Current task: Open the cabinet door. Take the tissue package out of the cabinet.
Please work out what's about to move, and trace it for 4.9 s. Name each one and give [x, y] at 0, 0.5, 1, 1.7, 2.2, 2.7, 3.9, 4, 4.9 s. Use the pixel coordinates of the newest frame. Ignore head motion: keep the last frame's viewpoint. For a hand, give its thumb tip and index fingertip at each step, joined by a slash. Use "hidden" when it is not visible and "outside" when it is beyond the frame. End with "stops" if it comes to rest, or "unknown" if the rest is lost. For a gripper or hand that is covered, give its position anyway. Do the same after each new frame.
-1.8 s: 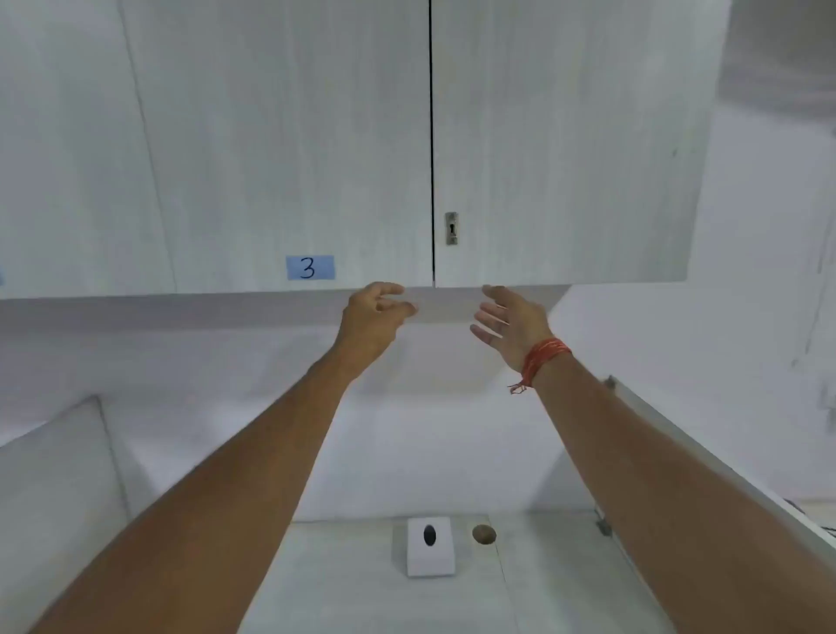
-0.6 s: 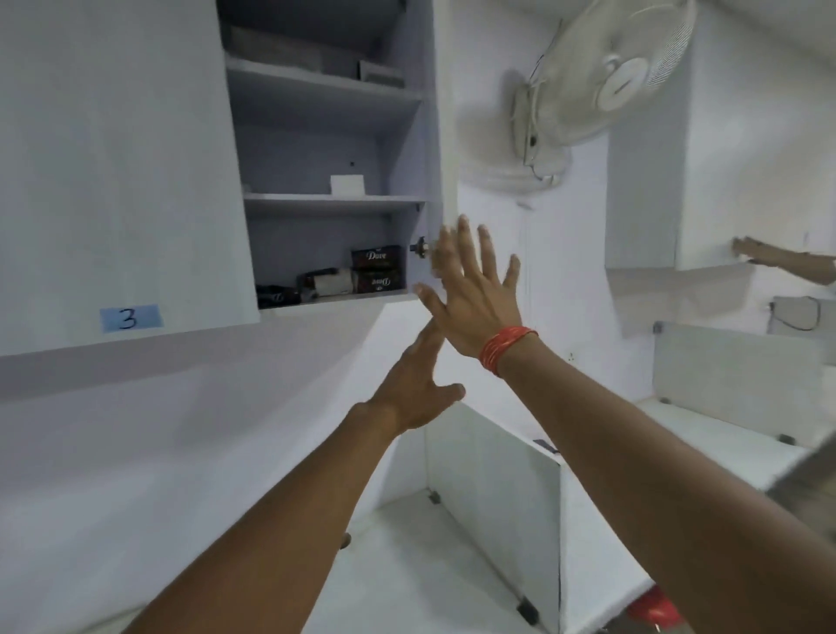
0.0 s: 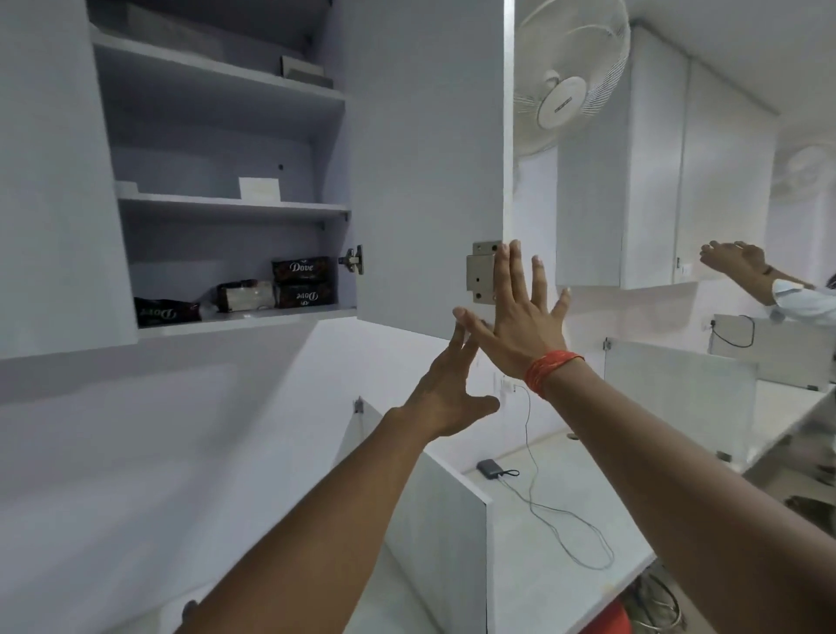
cabinet door with keyhole lock: [428, 163] [359, 231] stops
cabinet door labelled 3: [55, 177] [55, 177] outside outside outside outside outside stops
black and clear Dove tissue package: [167, 311] [167, 311] [167, 311] [167, 311] [167, 311] [167, 311] [159, 309] [160, 310] [143, 312]
left hand: [498, 396]/[482, 313] [276, 356]/[253, 306] [104, 361]/[82, 305] outside unknown
right hand: [457, 307]/[503, 246] [259, 308]/[276, 278] [85, 303]/[111, 306] outside unknown

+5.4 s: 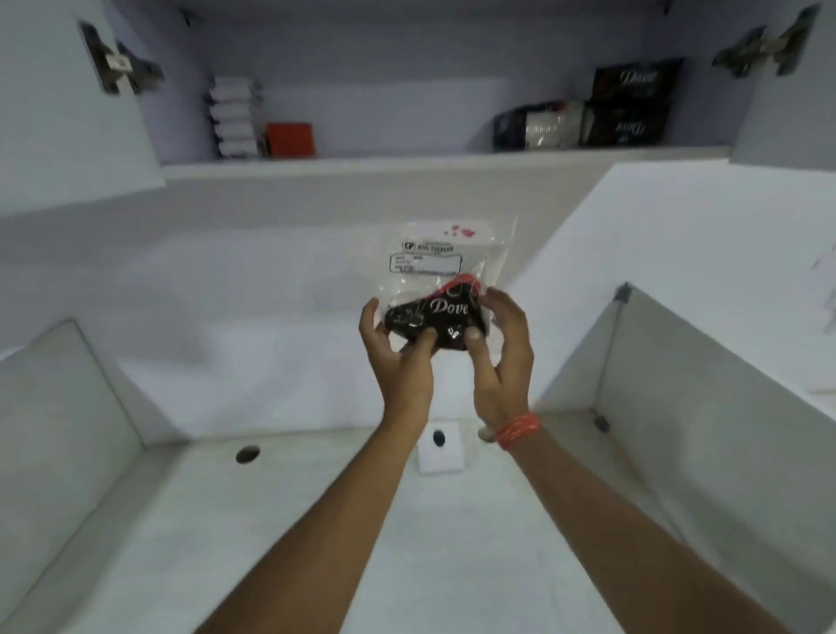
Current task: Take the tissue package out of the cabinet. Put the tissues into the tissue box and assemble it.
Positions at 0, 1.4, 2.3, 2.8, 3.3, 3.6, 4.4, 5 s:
black and clear Dove tissue package: [441, 294] [410, 510] [354, 520] [329, 496] [340, 457] stops
stack of white tissues: hidden hidden [411, 386] [412, 433] [419, 403] stops
white tissue box with oval slot: [440, 447] [440, 447] [440, 447] [440, 447] [440, 447] [432, 452] [457, 480] [454, 489]
left hand: [429, 333]/[380, 296] [395, 561]/[388, 514] [339, 564]/[339, 548] [325, 542]/[309, 545] [408, 496]/[407, 489] [417, 440]/[409, 460] [449, 471]/[432, 461] [439, 477]/[436, 488]
right hand: [473, 322]/[482, 294] [433, 497]/[432, 503] [470, 468]/[473, 465] [444, 518]/[449, 509] [436, 469]/[439, 438] [432, 430]/[439, 450] [451, 445]/[447, 467] [457, 447]/[442, 472]

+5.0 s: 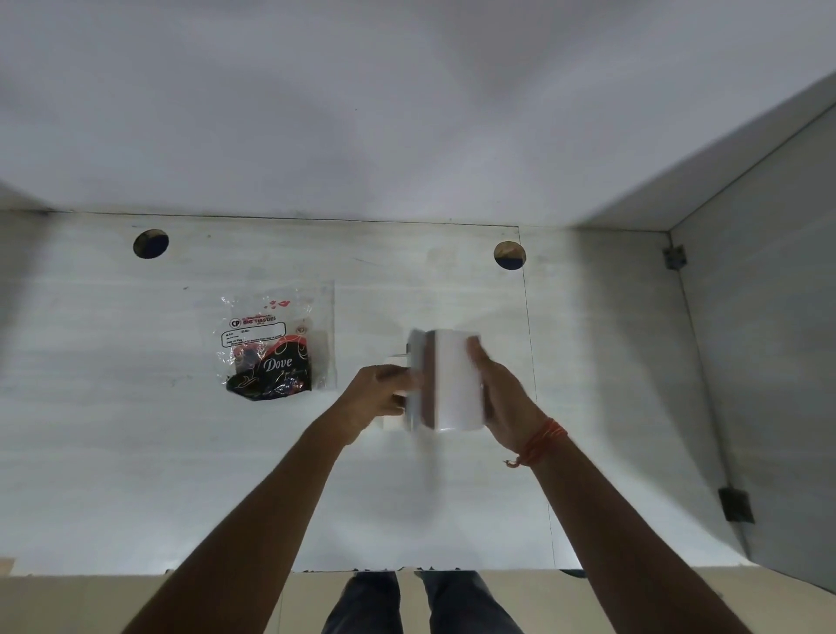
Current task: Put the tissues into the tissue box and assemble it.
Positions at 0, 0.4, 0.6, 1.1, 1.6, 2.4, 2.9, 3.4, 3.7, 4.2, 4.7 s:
stack of white tissues: [395, 416] [395, 416] [395, 416] [448, 377] [513, 378] [491, 438] [440, 405] [427, 400] [410, 395] [424, 400] [424, 400]
white tissue box with oval slot: [453, 380] [506, 374] [518, 383] [527, 394] [509, 394] [446, 408] [428, 399] stops
grey square tissue box base: [414, 379] [341, 386] [328, 394] [324, 399] [324, 399] [324, 399] [324, 399] [324, 399] [324, 399] [328, 397] [393, 390]
left hand: [433, 376]/[426, 376] [383, 387]/[318, 390] [369, 398]/[287, 401] [433, 391]/[388, 384] [421, 385]/[413, 364] [445, 402]/[428, 381] [401, 386]/[387, 366] [405, 397]/[377, 370] [405, 421]/[399, 381] [358, 433]/[300, 392] [429, 449]/[354, 397]
right hand: [471, 333]/[439, 352] [560, 340]/[514, 344] [574, 356]/[529, 360] [573, 364]/[530, 372] [544, 368]/[515, 393] [461, 376]/[449, 394] [452, 391]/[459, 390] [454, 403]/[472, 388] [434, 447]/[434, 405] [440, 422]/[446, 396] [418, 401]/[423, 386]

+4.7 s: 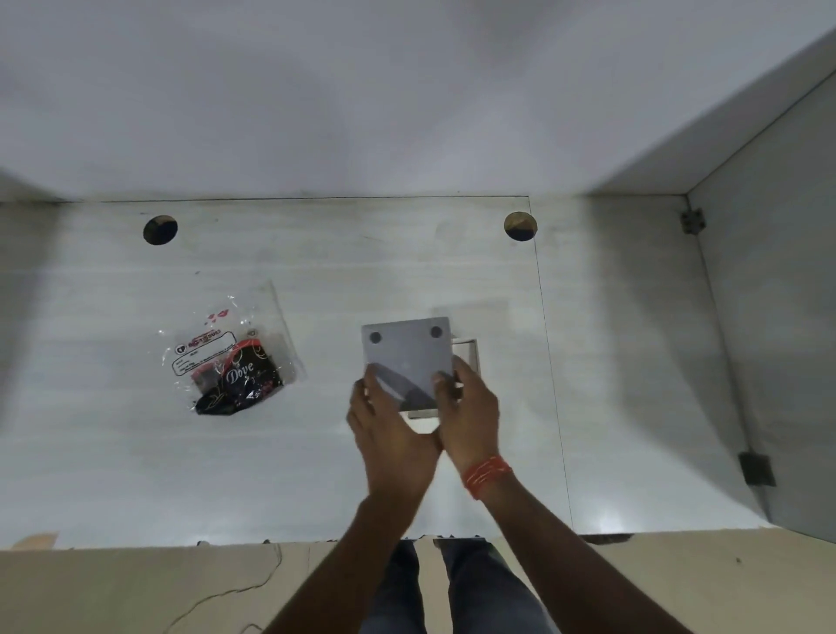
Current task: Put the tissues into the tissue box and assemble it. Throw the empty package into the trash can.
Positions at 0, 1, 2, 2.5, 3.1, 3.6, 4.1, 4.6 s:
black and clear Dove tissue package: [225, 362] [225, 362] [225, 362] [225, 362] [225, 362] [226, 363] [324, 392] [576, 621]
white tissue box with oval slot: [457, 373] [440, 389] [428, 338] [427, 259] stops
grey square tissue box base: [408, 363] [438, 379] [418, 376] hidden hidden hidden hidden hidden
left hand: [446, 420]/[370, 371] [410, 396]/[408, 393] [396, 313]/[404, 320] [402, 270]/[411, 263] [178, 356]/[156, 354] [193, 385]/[191, 373] [244, 391]/[278, 386] [553, 616]/[551, 598]
right hand: [433, 372]/[438, 358] [474, 384]/[476, 362] [472, 369]/[466, 355] [445, 269]/[447, 258] [270, 289]/[279, 277] [258, 338]/[250, 328] [391, 373]/[377, 374] [615, 606]/[579, 603]

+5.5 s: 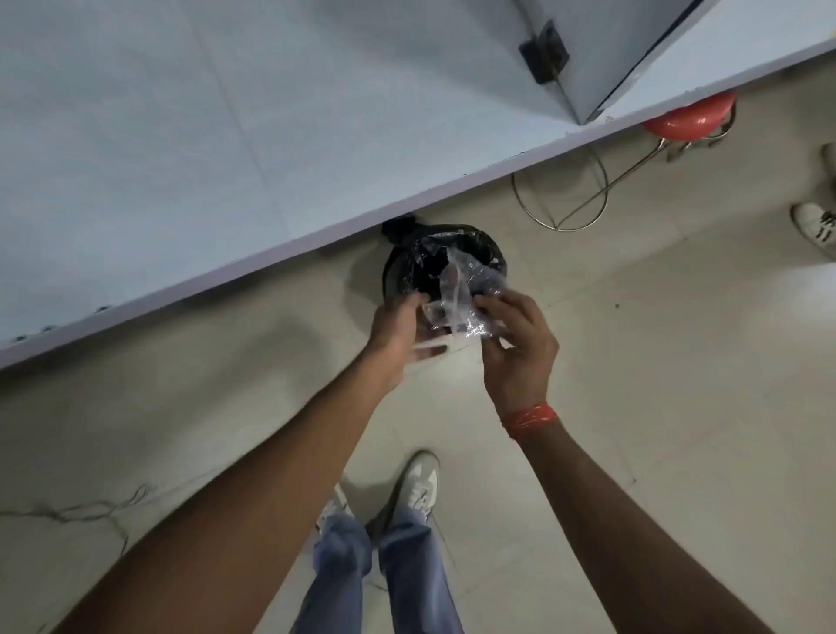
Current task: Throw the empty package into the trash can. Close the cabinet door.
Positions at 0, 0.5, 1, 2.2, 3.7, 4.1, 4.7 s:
left hand: [425, 304]/[436, 309] [419, 291]/[411, 273] [515, 154]/[524, 111] unknown
right hand: [483, 328]/[479, 301] [422, 315]/[459, 278] [529, 217]/[583, 148] unknown

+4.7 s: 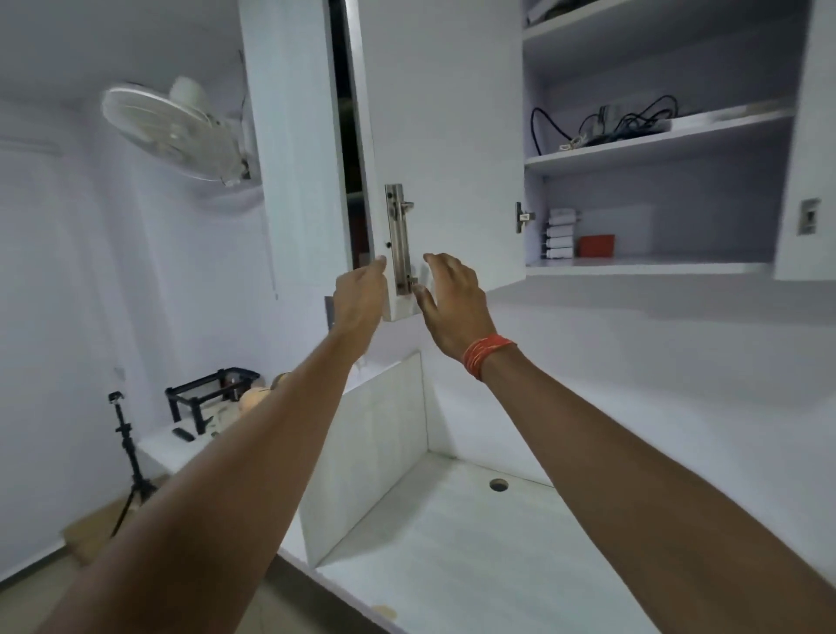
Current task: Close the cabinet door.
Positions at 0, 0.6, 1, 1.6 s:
cabinet door with keyhole lock: [813, 137] [813, 137] outside outside
cabinet door labelled 3: [441, 150] [605, 151] [634, 158] [649, 143]
left hand: [380, 261]/[385, 290] [621, 283]/[649, 257] [730, 280]/[739, 249] [745, 268]/[715, 231]
right hand: [421, 282]/[427, 257] [677, 268]/[703, 235] [774, 256]/outside [785, 260]/outside

